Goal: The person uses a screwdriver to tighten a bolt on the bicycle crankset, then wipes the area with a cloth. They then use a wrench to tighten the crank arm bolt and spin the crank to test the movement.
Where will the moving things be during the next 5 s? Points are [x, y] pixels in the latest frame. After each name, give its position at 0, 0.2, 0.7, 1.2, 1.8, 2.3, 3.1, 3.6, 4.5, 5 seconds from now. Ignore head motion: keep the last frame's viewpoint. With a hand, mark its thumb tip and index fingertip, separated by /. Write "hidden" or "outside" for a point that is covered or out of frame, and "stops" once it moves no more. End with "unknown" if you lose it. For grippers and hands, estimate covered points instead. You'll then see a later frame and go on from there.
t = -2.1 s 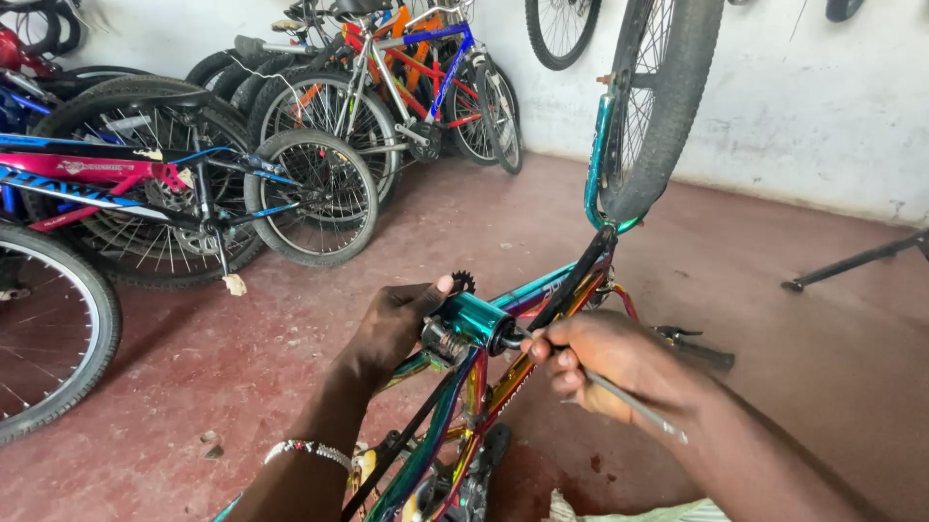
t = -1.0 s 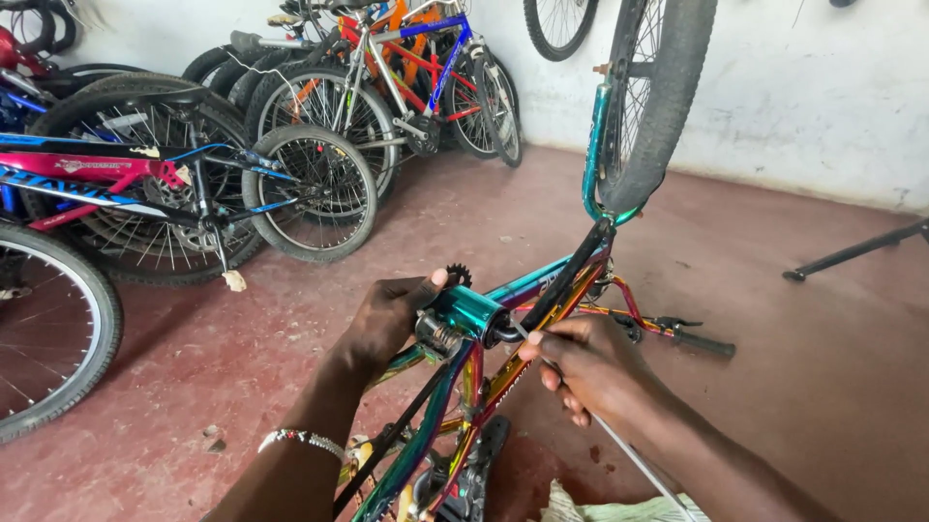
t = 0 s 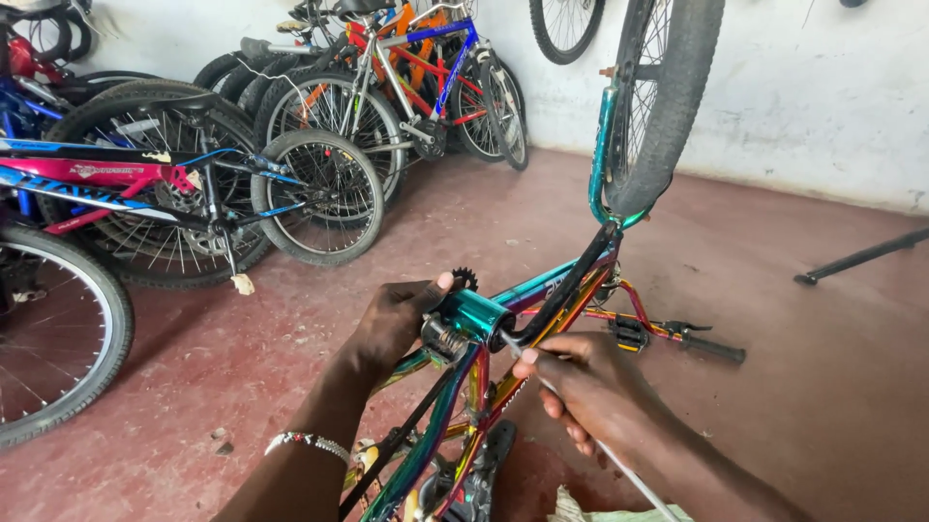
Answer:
long metal screwdriver: [592, 436] [514, 353] [510, 364] [520, 351] [501, 362] [510, 341] [502, 362] [511, 346] [506, 346] [500, 346]
right hand: [527, 361]/[519, 384] [527, 371]/[518, 377] [527, 388]/[521, 379] [540, 375]/[532, 388] [517, 385]/[513, 375] [517, 359]/[519, 366] [519, 383]/[513, 374] [522, 358]/[521, 388] [517, 365]/[510, 382] [505, 362]/[495, 379]

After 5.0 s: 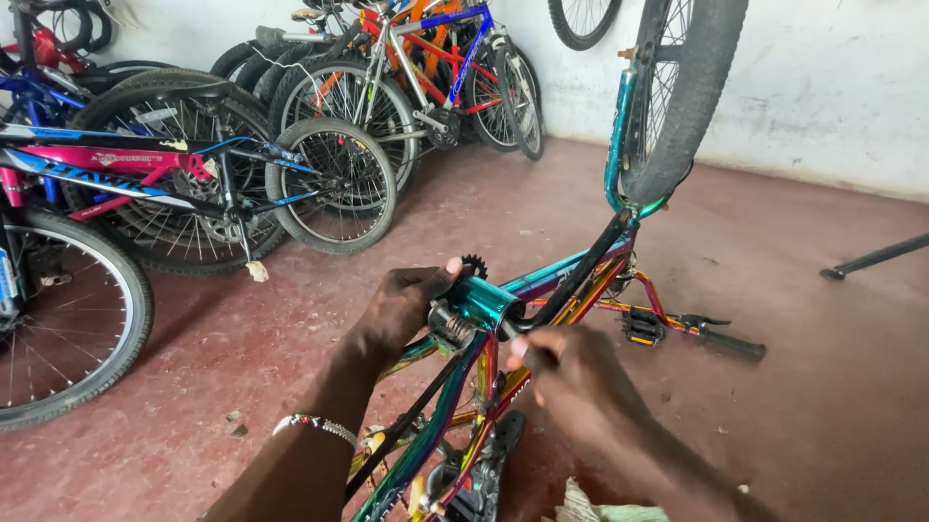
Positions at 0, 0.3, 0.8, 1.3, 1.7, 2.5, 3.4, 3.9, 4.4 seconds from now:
long metal screwdriver: [514, 334] [499, 371] [624, 406] [625, 401] [606, 419] [607, 412] [534, 344] [630, 420] [613, 418]
left hand: [458, 266]/[467, 301] [453, 269]/[467, 302] [466, 265]/[477, 299] [464, 265]/[477, 289] [465, 265]/[479, 297] [464, 269]/[477, 290] [464, 272]/[481, 283] [459, 269]/[473, 284] [468, 265]/[479, 294]
right hand: [519, 349]/[508, 366] [514, 393]/[523, 407] [558, 327]/[550, 327] [553, 326]/[546, 319] [537, 340]/[552, 357] [549, 338]/[540, 366] [544, 357]/[543, 372] [555, 337]/[545, 372] [555, 331]/[545, 367]

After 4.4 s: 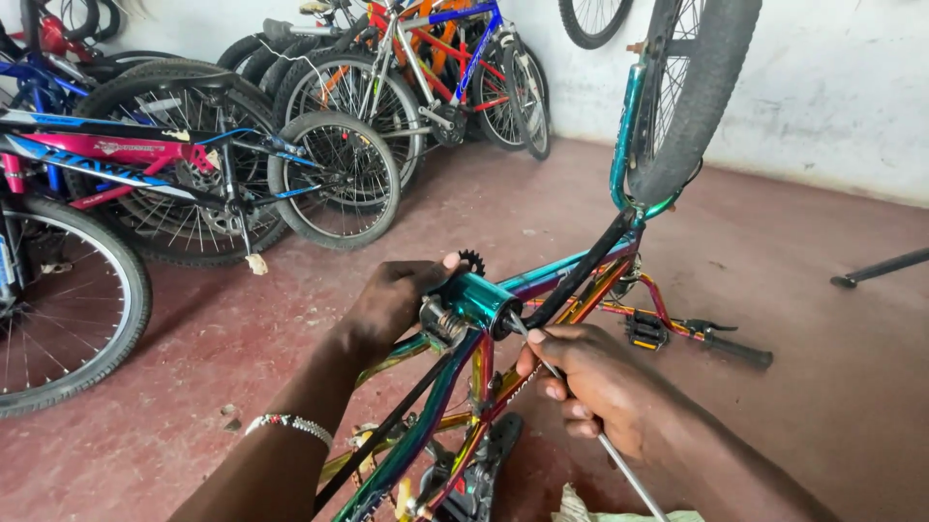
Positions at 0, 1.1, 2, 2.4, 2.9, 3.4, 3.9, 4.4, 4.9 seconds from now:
long metal screwdriver: [595, 426] [646, 423] [584, 412] [585, 409] [585, 409] [563, 419] [504, 341] [577, 409] [564, 402]
left hand: [450, 264]/[462, 295] [443, 259]/[458, 292] [446, 262]/[459, 283] [446, 260]/[464, 287] [448, 259]/[466, 283] [446, 258]/[465, 285] [443, 258]/[461, 276] stops
right hand: [539, 335]/[527, 371] [546, 378]/[539, 363] [534, 329]/[523, 341] [534, 326]/[521, 337] [535, 322]/[525, 337] [517, 341]/[507, 378] [527, 367]/[509, 349] [524, 339]/[516, 380] [530, 328]/[522, 347]

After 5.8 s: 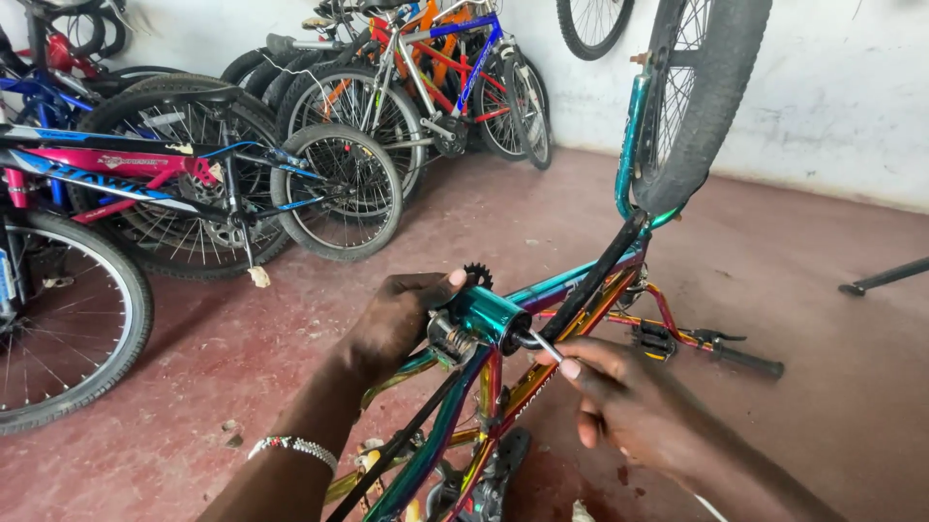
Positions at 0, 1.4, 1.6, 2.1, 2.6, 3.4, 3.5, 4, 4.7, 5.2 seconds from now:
long metal screwdriver: [610, 410] [528, 362] [536, 364] [610, 438] [616, 433] [513, 362] [515, 360] [605, 425] [631, 419] [629, 398]
right hand: [569, 373]/[544, 368] [592, 403]/[547, 388] [564, 387]/[555, 394] [559, 375]/[542, 401] [549, 358]/[536, 383] [551, 402]/[550, 391] [554, 400]/[548, 387] [555, 366]/[528, 371] [555, 357]/[537, 359] [556, 345]/[549, 375]

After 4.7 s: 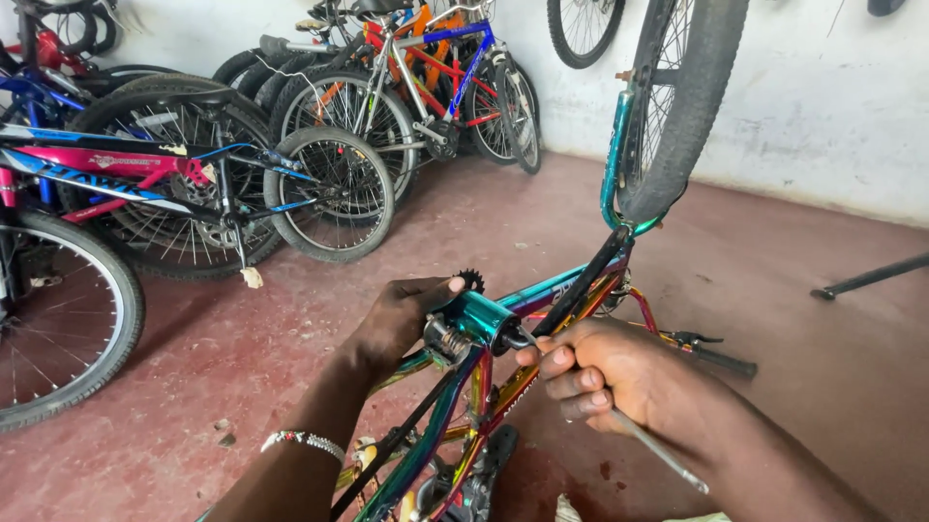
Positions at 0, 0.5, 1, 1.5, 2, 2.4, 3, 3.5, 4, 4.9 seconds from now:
long metal screwdriver: [615, 413] [614, 393] [524, 336] [523, 338] [625, 396] [533, 349] [635, 378] [615, 364] [635, 330] [516, 341]
black bicycle crank arm with chainring: [579, 289] [576, 293] [579, 280] [577, 283] [572, 294] [574, 292] [575, 289] [588, 266] [598, 252] [574, 292]
left hand: [457, 286]/[472, 293] [463, 282]/[470, 282] [453, 288]/[463, 281] [451, 288]/[464, 286] [454, 278]/[467, 297] [444, 287]/[455, 312] [458, 286]/[467, 281] [462, 286]/[470, 285] [459, 284]/[469, 282] [458, 278]/[469, 301]
right hand: [545, 355]/[527, 357] [545, 344]/[538, 372] [560, 359]/[549, 367] [568, 367]/[546, 367] [571, 380]/[549, 342] [568, 396]/[555, 398] [551, 345]/[541, 364] [552, 334]/[537, 360] [554, 324]/[542, 349] [566, 379]/[562, 364]

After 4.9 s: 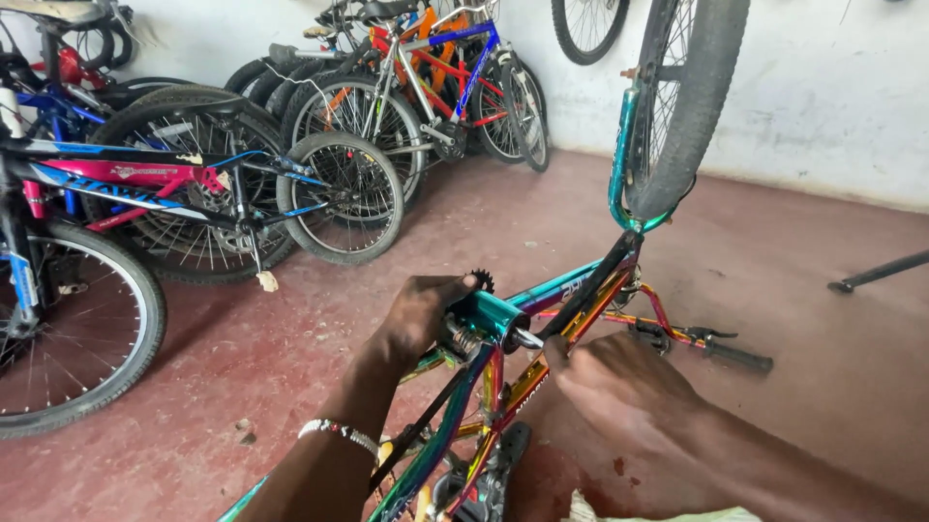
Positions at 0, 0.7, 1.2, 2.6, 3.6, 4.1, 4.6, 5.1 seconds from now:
long metal screwdriver: [531, 339] [522, 344] hidden [539, 366] [526, 364] [626, 411] [585, 444] [576, 451]
black bicycle crank arm with chainring: [588, 290] [582, 299] [584, 320] [586, 300] stops
left hand: [473, 278]/[483, 300] [475, 275]/[485, 301] [484, 284]/[472, 323] [436, 307]/[426, 353] [439, 300]/[430, 357] [436, 302]/[426, 359] stops
right hand: [581, 376]/[576, 361] [578, 367]/[568, 353] [570, 393]/[556, 353] [555, 373]/[558, 421] [541, 378]/[550, 413] [567, 392]/[546, 360] [538, 344]/[543, 386] [533, 349]/[546, 378]

